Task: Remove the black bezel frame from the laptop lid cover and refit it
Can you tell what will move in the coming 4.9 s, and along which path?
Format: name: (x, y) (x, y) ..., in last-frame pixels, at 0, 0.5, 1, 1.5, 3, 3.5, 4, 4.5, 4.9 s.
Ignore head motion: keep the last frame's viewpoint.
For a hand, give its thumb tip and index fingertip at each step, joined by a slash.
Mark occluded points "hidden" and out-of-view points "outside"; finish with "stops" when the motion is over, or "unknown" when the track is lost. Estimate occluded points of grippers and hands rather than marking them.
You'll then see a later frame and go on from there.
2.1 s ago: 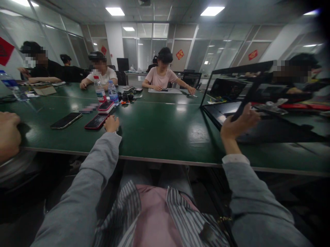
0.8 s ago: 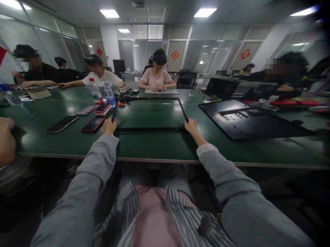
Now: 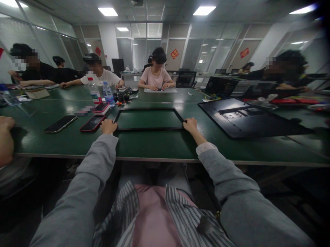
black rectangular bezel frame: (149, 119) (149, 110) (151, 98) stops
left hand: (115, 123)/(115, 122) (113, 118)/(112, 114) (111, 115)/(109, 111) (112, 115)/(109, 111) (114, 117)/(112, 113) (113, 118)/(113, 114) (113, 119)/(113, 114) (113, 117)/(113, 114) (113, 116)/(113, 115)
right hand: (185, 123)/(185, 121) (186, 118)/(186, 114) (191, 111)/(192, 107) (189, 112)/(191, 110) (187, 114)/(188, 114) (185, 117)/(187, 115) stops

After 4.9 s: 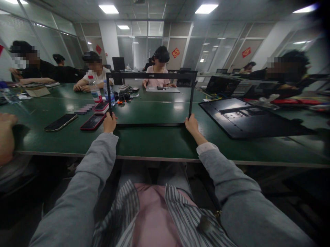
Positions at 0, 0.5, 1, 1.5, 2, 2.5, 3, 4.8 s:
black rectangular bezel frame: (151, 99) (149, 107) (150, 113) (149, 115) stops
left hand: (113, 115)/(114, 113) (113, 115)/(113, 115) (115, 118)/(114, 119) (116, 120)/(114, 121) (116, 120)/(115, 122) (116, 121)/(115, 122) (116, 122)/(115, 121) (128, 127)/(123, 126)

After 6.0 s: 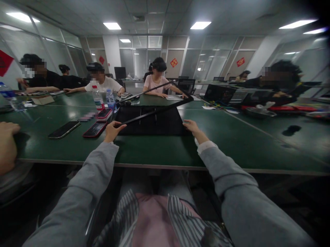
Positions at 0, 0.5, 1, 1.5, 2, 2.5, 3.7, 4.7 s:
black rectangular bezel frame: (152, 104) (151, 118) (147, 120) (149, 120) stops
left hand: (125, 125)/(121, 124) (128, 132)/(124, 130) (117, 125)/(112, 122) (117, 125)/(113, 123) (119, 126)/(115, 123) (118, 124)/(115, 124) (139, 123)/(137, 116) (120, 126)/(115, 124)
right hand: (184, 124)/(184, 121) (185, 121)/(185, 120) (181, 123)/(180, 120) (184, 124)/(184, 121) (186, 124)/(186, 121) (185, 123)/(185, 121) (166, 122)/(169, 115) (186, 125)/(187, 122)

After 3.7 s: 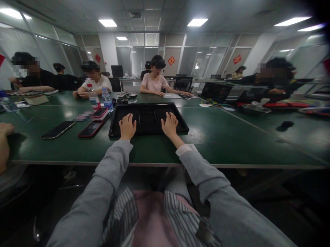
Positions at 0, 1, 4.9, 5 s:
black laptop lid cover: (148, 120) (148, 120) (240, 124) (240, 124)
left hand: (135, 122)/(133, 115) (116, 125)/(112, 123) (116, 127)/(114, 127) (116, 127)/(114, 127)
right hand: (163, 120)/(166, 113) (183, 123)/(184, 121) stops

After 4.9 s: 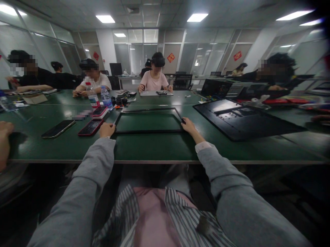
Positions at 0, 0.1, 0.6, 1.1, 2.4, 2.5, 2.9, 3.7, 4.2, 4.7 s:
black rectangular bezel frame: (148, 120) (148, 122) (149, 122) (150, 117) (151, 105) (151, 107) (150, 115) (150, 118) stops
right hand: (182, 123)/(182, 118) (182, 122)/(182, 119) (183, 125)/(184, 123) (185, 121)/(185, 118) (190, 115)/(191, 111) (189, 116)/(190, 112) (186, 121)/(187, 117) (185, 123)/(185, 119) stops

